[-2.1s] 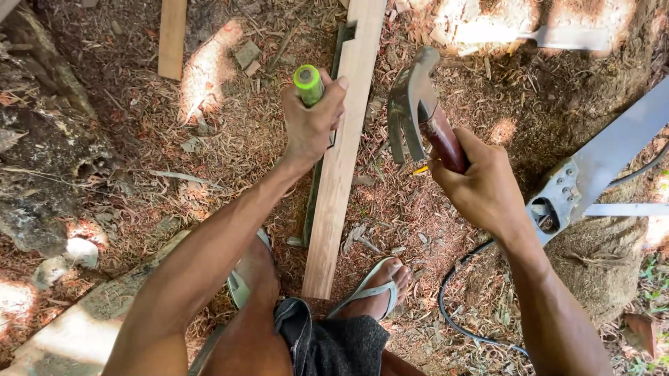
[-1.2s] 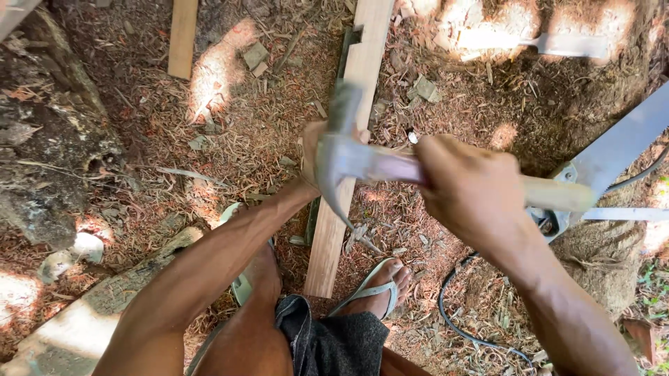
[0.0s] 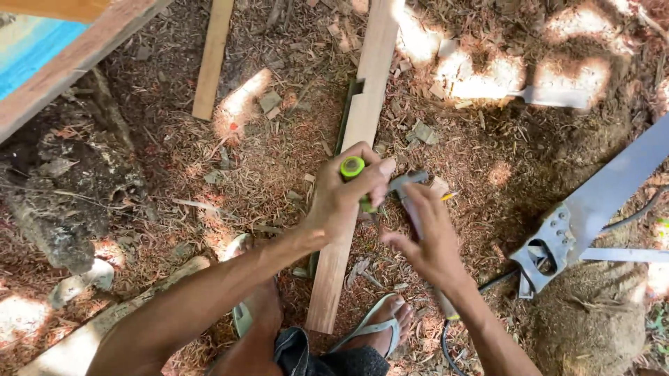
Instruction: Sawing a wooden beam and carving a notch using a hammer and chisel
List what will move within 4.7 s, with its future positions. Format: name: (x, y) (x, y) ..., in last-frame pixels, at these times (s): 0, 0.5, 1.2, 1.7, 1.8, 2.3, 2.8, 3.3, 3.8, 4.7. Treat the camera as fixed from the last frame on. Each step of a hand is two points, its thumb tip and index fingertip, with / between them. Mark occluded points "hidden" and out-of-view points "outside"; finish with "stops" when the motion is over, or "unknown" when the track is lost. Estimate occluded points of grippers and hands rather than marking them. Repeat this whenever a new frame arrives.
claw hammer with wooden handle: (422, 232) (425, 256) (425, 256) (425, 256) (425, 256) (425, 256) (421, 242) (420, 238) (439, 215) (424, 197)
green-handled chisel: (362, 190) (391, 177) (375, 152) (396, 165) (394, 169) (351, 174) (316, 167) (306, 159) (313, 175) hidden
notched wooden beam: (355, 151) (353, 163) (343, 158) (335, 157) (335, 158) (338, 163) stops
left hand: (386, 176)/(380, 184) (362, 257)/(320, 212) (345, 235)/(316, 202) (348, 230)/(316, 182) (350, 231)/(318, 181) (364, 179)/(372, 157) (331, 172)/(327, 159) (315, 168)/(311, 164) (332, 180)/(331, 174) (345, 205)/(345, 189)
right hand: (378, 236)/(400, 188) (369, 190)/(381, 183) (365, 162)/(366, 159) (380, 170)/(382, 170) (380, 173)/(382, 173) (368, 203)/(356, 182) (404, 232)/(419, 220) (407, 235)/(418, 221) (424, 233)/(429, 221) (419, 189)/(406, 186)

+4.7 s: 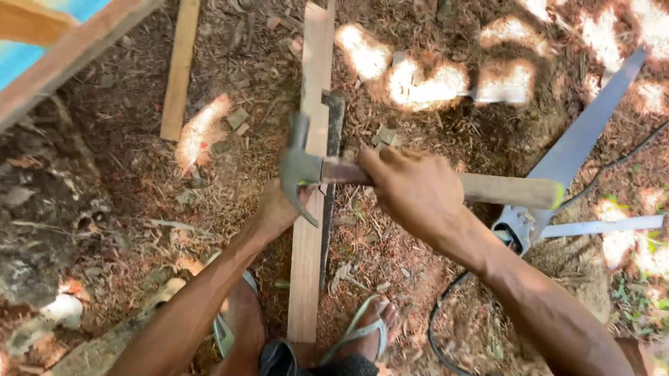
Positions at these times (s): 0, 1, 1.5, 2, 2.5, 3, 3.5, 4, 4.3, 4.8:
claw hammer with wooden handle: (392, 178) (417, 156) (417, 168) (414, 172) (413, 176) (400, 185) (391, 197) (390, 153) (405, 157) (397, 165)
green-handled chisel: hidden (333, 172) (302, 162) (279, 155) (289, 171) (295, 170) (301, 170) (330, 234) (271, 133) (278, 150)
left hand: (322, 200)/(321, 184) (335, 179)/(335, 179) (329, 164)/(323, 158) (302, 157)/(292, 153) (310, 170)/(302, 166) (315, 190)/(318, 168) (292, 163)/(303, 165) (337, 252)/(352, 250) (278, 108)/(278, 126) (287, 129)/(286, 144)
right hand: (387, 172)/(375, 170) (404, 176)/(404, 166) (403, 184)/(400, 175) (399, 188)/(397, 177) (402, 189)/(398, 168) (380, 168)/(384, 176) (385, 189)/(380, 182) (388, 172)/(387, 165) (398, 167)/(396, 166) (390, 177)/(388, 171)

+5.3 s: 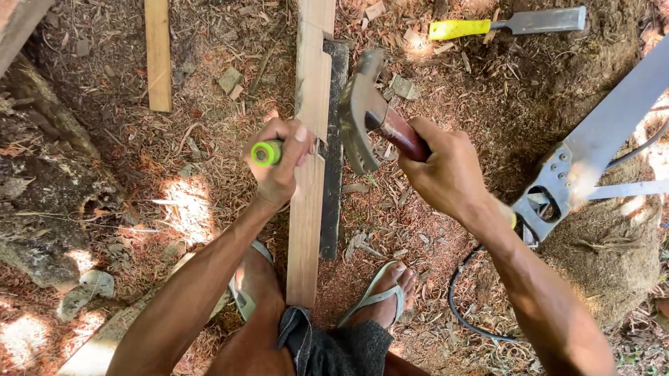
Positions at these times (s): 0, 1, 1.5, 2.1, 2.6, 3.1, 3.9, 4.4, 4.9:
claw hammer with wooden handle: (412, 143) (394, 158) (404, 148) (430, 144) (421, 144) (412, 151) (412, 155) (404, 179) (420, 172)
green-handled chisel: (280, 151) hidden hidden (275, 125) (276, 133) (274, 153) (276, 168) (300, 165) (314, 159)
left hand: (300, 130)/(298, 147) (308, 131)/(298, 107) (315, 127)/(281, 101) (291, 103)/(290, 116) (289, 111)/(286, 130) (291, 139)/(284, 153) (297, 155)/(292, 167) (322, 184)/(334, 160) (335, 171)/(329, 144)
right hand: (406, 158)/(402, 146) (384, 144)/(374, 149) (393, 150)/(378, 136) (422, 151)/(412, 136) (412, 155)/(403, 140) (403, 159)/(396, 145) (402, 161)/(397, 151) (387, 160)/(390, 167) (387, 152)/(397, 167)

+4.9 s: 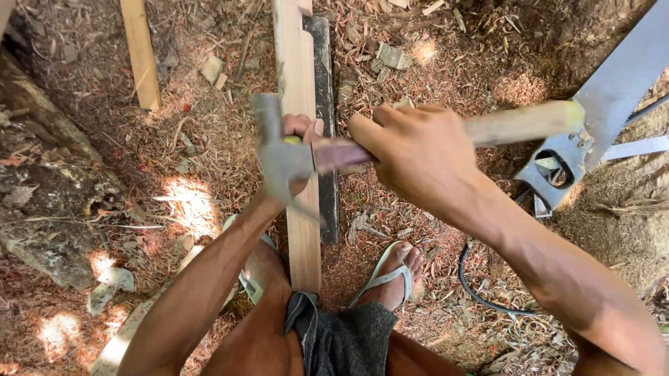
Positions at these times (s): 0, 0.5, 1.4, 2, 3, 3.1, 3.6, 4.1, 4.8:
claw hammer with wooden handle: (397, 144) (390, 136) (395, 129) (389, 152) (386, 129) (385, 131) (384, 139) (370, 181) (386, 118)
green-handled chisel: (295, 141) (287, 157) (248, 133) hidden (248, 129) (249, 131) (253, 148) (275, 143) (277, 119)
left hand: (317, 152)/(310, 124) (324, 134)/(315, 116) (269, 116)/(262, 133) (291, 147)/(279, 130) (260, 112)/(253, 123) (262, 112)/(256, 124) (260, 98)/(267, 84) (373, 141)/(318, 103) (310, 112)/(295, 103)
right hand: (361, 126)/(373, 140) (364, 119)/(365, 131) (390, 136)/(380, 126) (374, 125)/(372, 140) (379, 135)/(371, 130) (380, 136)/(371, 129) (377, 126)/(368, 135) (332, 149)/(357, 154) (372, 130)/(362, 119)

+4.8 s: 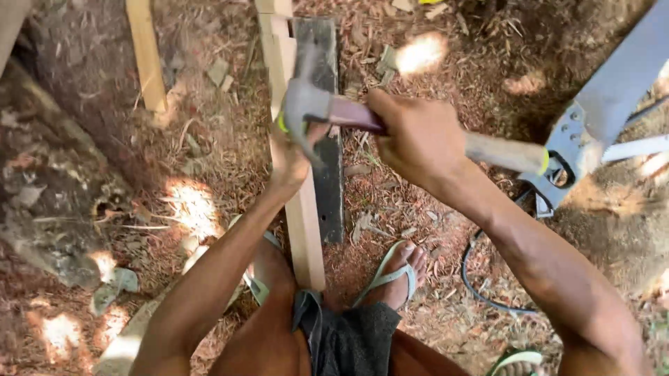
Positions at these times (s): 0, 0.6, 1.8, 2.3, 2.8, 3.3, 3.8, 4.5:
claw hammer with wooden handle: (397, 125) (449, 158) (443, 180) (443, 180) (443, 180) (443, 180) (443, 180) (434, 189)
green-handled chisel: (291, 125) (273, 141) (307, 125) (363, 130) (323, 145) (384, 148) (393, 133) (242, 126)
notched wooden beam: (287, 110) (278, 116) (321, 80) (314, 88) (308, 95) (319, 124) (305, 140) (294, 122)
left hand: (322, 119)/(308, 110) (297, 143)/(273, 133) (292, 103)/(305, 95) unknown
right hand: (384, 137)/(375, 126) (419, 155)/(426, 137) (314, 181)/(315, 157) (348, 136)/(343, 152) (311, 157)/(310, 150) (367, 157)/(367, 167) (382, 143)/(376, 138) (387, 152)/(390, 140)

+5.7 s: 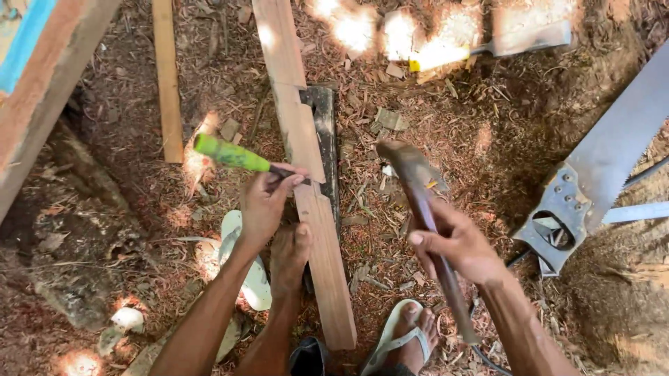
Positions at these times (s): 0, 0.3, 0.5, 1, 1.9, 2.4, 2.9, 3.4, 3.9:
claw hammer with wooden handle: (426, 225) (428, 231) (437, 231) (427, 224) (379, 195) (376, 187) (385, 197) (356, 213) (382, 182)
green-handled chisel: (261, 166) (270, 175) (271, 183) (272, 185) hidden hidden hidden (300, 195) hidden
left hand: (301, 178)/(295, 172) (309, 178)/(305, 171) (312, 180)/(307, 176) (311, 182)/(306, 180) (295, 182)/(294, 178) (329, 191)/(309, 189) (330, 224)/(314, 191) (338, 210)/(318, 200) (296, 189)/(298, 176)
right hand: (416, 239)/(405, 209) (413, 239)/(408, 234) (421, 232)/(415, 223) (417, 236)/(411, 222) (390, 181)/(396, 179) (366, 188)/(377, 176) (366, 194)/(376, 178) (363, 186)/(374, 194) (360, 202)/(375, 173)

